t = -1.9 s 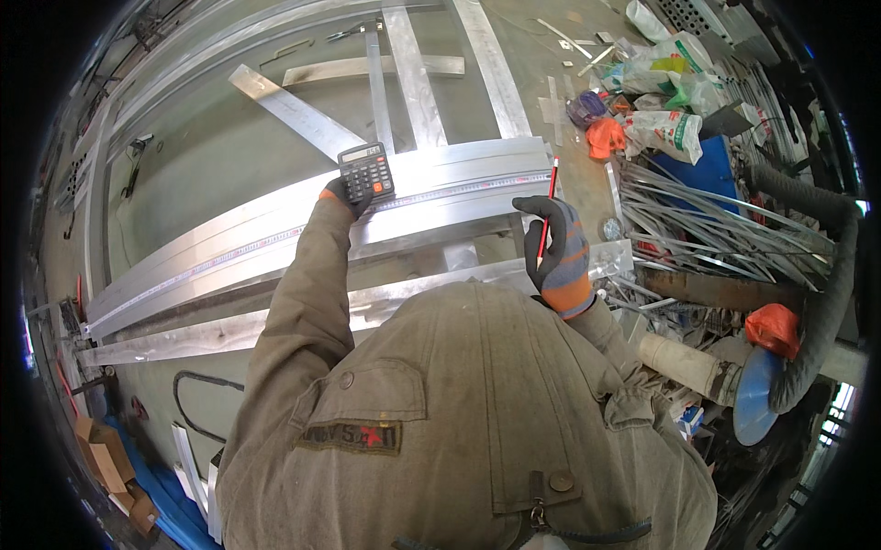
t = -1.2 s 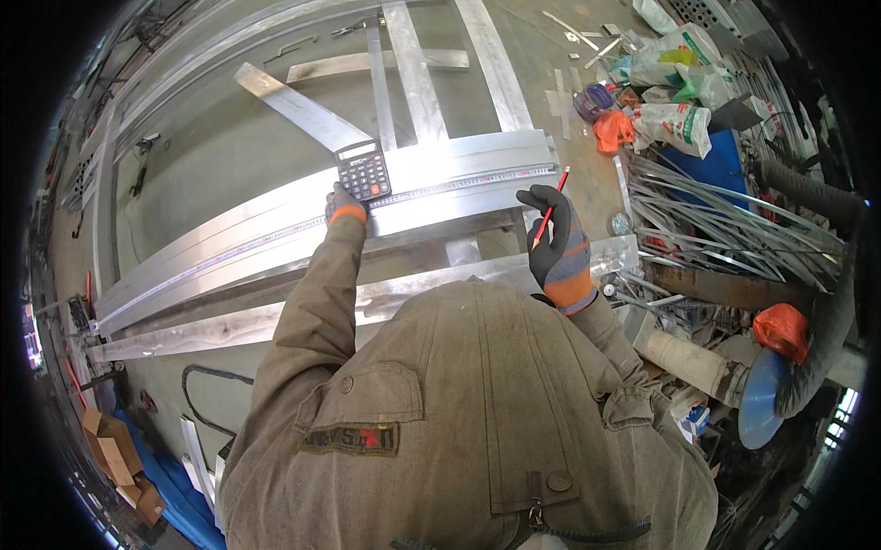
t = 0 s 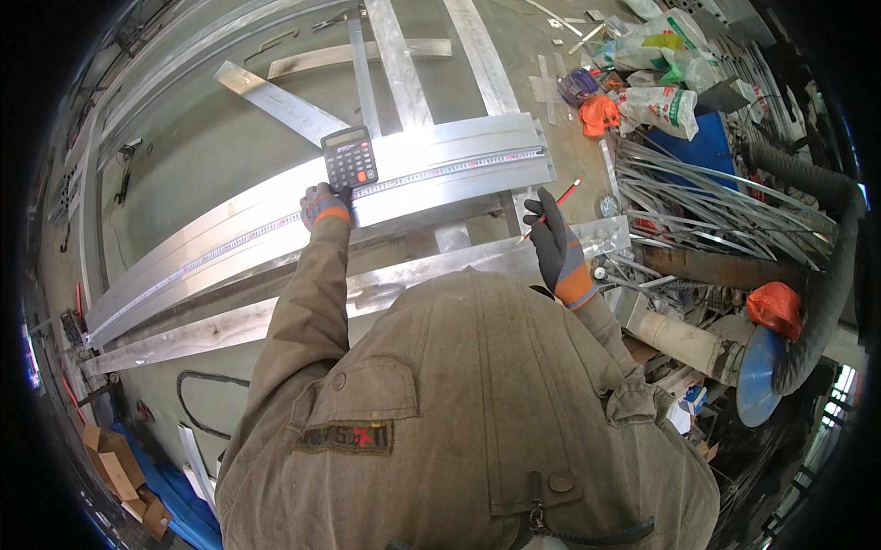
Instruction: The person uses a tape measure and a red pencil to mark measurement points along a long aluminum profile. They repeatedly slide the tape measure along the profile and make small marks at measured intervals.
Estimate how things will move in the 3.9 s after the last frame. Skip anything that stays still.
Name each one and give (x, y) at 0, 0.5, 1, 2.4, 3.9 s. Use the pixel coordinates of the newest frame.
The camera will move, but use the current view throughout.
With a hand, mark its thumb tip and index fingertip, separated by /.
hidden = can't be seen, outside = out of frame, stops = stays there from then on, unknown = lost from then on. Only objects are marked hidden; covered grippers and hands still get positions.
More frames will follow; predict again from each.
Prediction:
red pencil: (549, 210) (581, 216) (595, 176) (549, 189) (568, 178)
left hand: (347, 190)/(329, 192) (327, 222)/(280, 232) (448, 227)/(428, 192) (441, 220)/(419, 189) unknown
right hand: (536, 227)/(543, 190) (575, 211)/(583, 193) (578, 161)/(578, 170) (525, 171)/(528, 165) (543, 166)/(546, 164)

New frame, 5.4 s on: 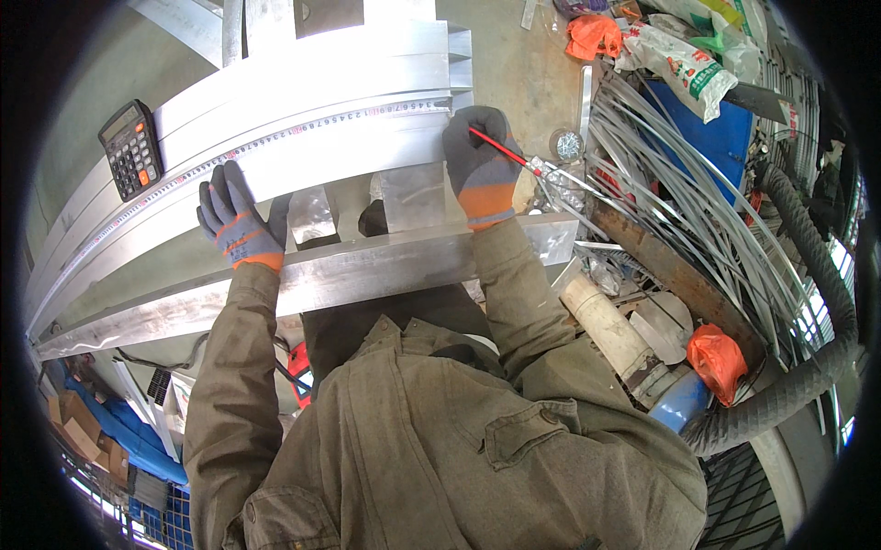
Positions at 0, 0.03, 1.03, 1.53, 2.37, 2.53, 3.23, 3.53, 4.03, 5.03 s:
red pencil: (500, 148) (500, 148) (502, 162) (446, 163) (437, 166) (441, 163) (437, 155) (435, 155) (435, 152) (448, 154)
right hand: (455, 122)/(460, 123) (455, 121)/(460, 122) (483, 132)/(471, 122) (415, 138)/(419, 121) (406, 144)/(407, 134) (408, 136)/(412, 127) (397, 135)/(405, 130) (400, 134)/(403, 130) (401, 133)/(404, 130) (410, 132)/(409, 120)

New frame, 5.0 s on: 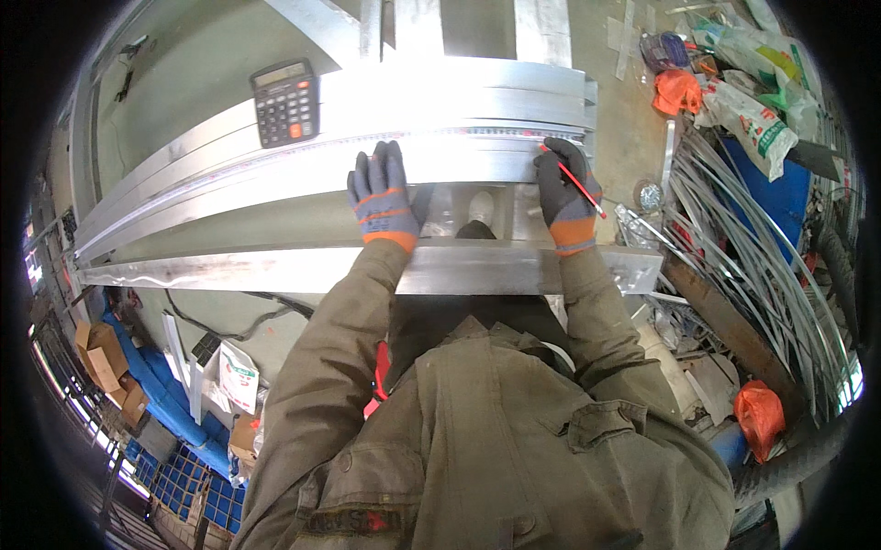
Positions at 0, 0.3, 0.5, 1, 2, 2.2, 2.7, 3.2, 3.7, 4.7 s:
red pencil: (574, 180) (542, 196) (511, 204) (502, 209) (522, 192) (522, 198) (405, 191) (340, 169) (498, 192) (532, 194)
left hand: (424, 188)/(391, 146) (393, 201)/(368, 158) (361, 204)/(333, 166) (348, 194)/(307, 157) (348, 190)/(297, 150) (346, 189)/(297, 151) (348, 188)/(299, 150) (349, 193)/(303, 151) (353, 191)/(302, 151) (346, 187)/(295, 150)
right hand: (547, 156)/(546, 146) (516, 163)/(517, 151) (493, 181)/(502, 167) (482, 181)/(484, 167) (500, 169)/(504, 158) (500, 172)/(504, 160) (392, 170)/(375, 145) (329, 153)/(317, 128) (470, 164)/(466, 146) (506, 167)/(512, 165)

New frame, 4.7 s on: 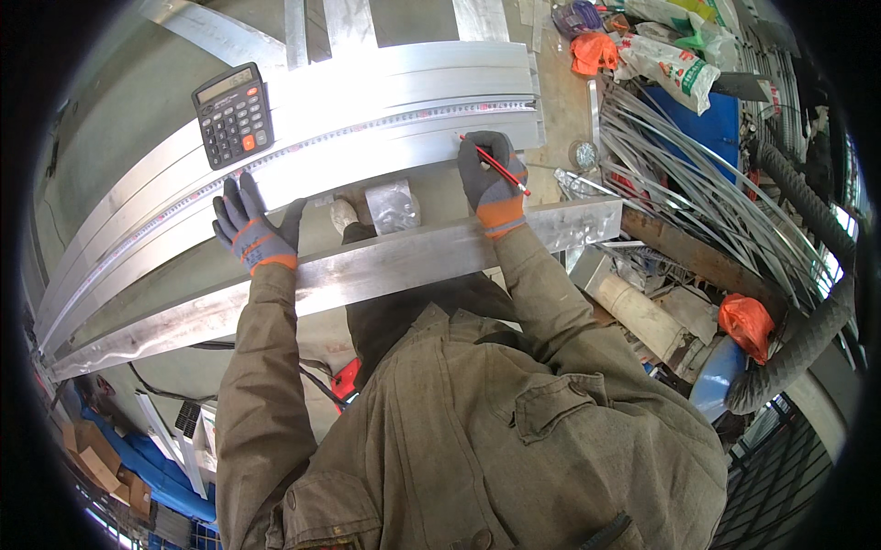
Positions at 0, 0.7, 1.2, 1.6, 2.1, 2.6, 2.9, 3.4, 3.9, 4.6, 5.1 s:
red pencil: (496, 165) (496, 153) (491, 146) (491, 143) (496, 141) (498, 139) (501, 139) (381, 178) (294, 182) (418, 170) (439, 169)
right hand: (466, 144)/(471, 142) (461, 131)/(466, 129) (453, 130)/(459, 128) (455, 129)/(460, 126) (455, 128)/(462, 124) (459, 126)/(463, 124) (460, 125)/(466, 125) (362, 163)/(348, 137) (287, 171)/(275, 142) (410, 162)/(410, 128) (429, 157)/(431, 127)

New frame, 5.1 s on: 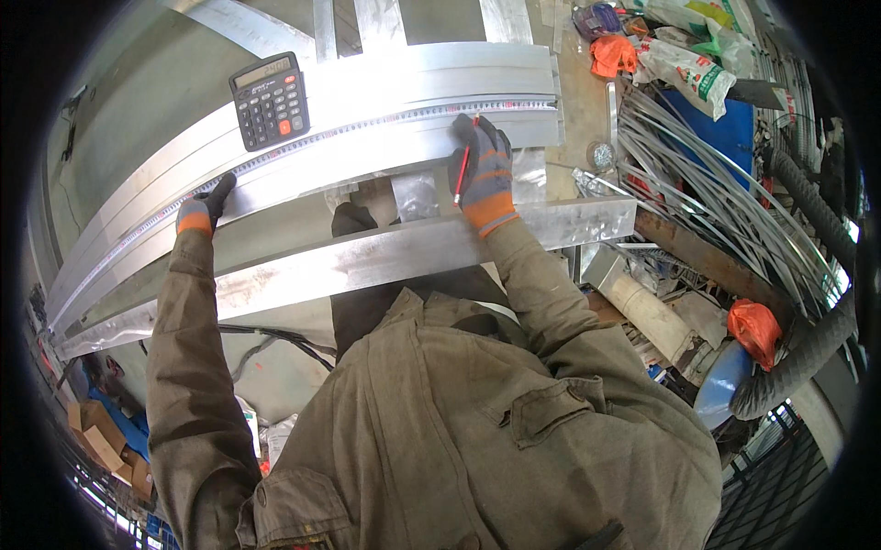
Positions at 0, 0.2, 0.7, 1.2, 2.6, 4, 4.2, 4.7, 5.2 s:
red pencil: (465, 161) (481, 170) (472, 142) (471, 139) (463, 141) (416, 163) (422, 161) (427, 152) (427, 150)
right hand: (456, 150)/(458, 122) (457, 149)/(457, 128) (441, 129)/(446, 125) (437, 127)/(444, 126) (429, 127)/(426, 119) (388, 148)/(393, 141) (388, 142)/(396, 141) (393, 136)/(400, 135) (395, 136)/(397, 134)

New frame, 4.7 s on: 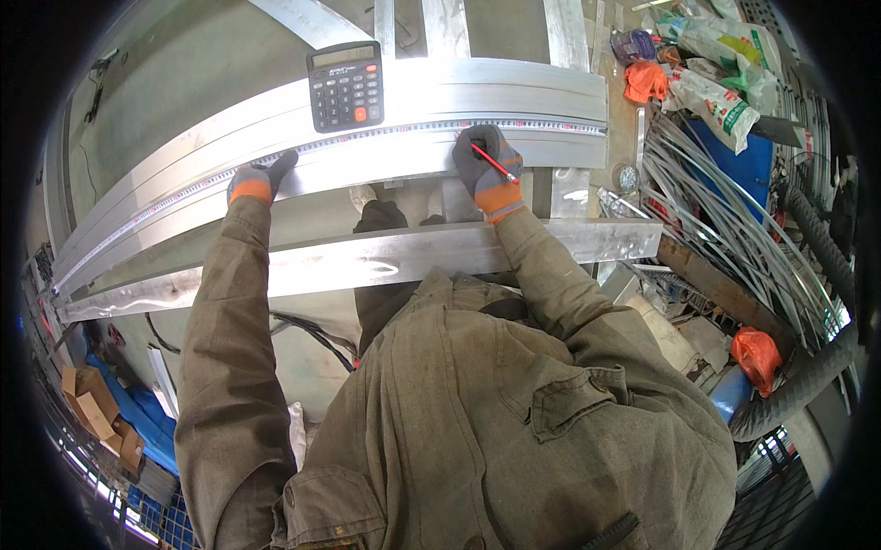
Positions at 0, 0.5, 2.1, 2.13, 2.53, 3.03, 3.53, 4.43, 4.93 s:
red pencil: (490, 159) (491, 158) (499, 160) (494, 158) (399, 151) (450, 177) (451, 170) (452, 158) (450, 156)
right hand: (460, 140)/(466, 140) (461, 140)/(464, 139) (463, 139)/(462, 134) (458, 138)/(456, 133) (396, 138)/(381, 113) (428, 153)/(432, 142) (428, 148)/(435, 140) (420, 141)/(425, 142) (421, 141)/(424, 141)

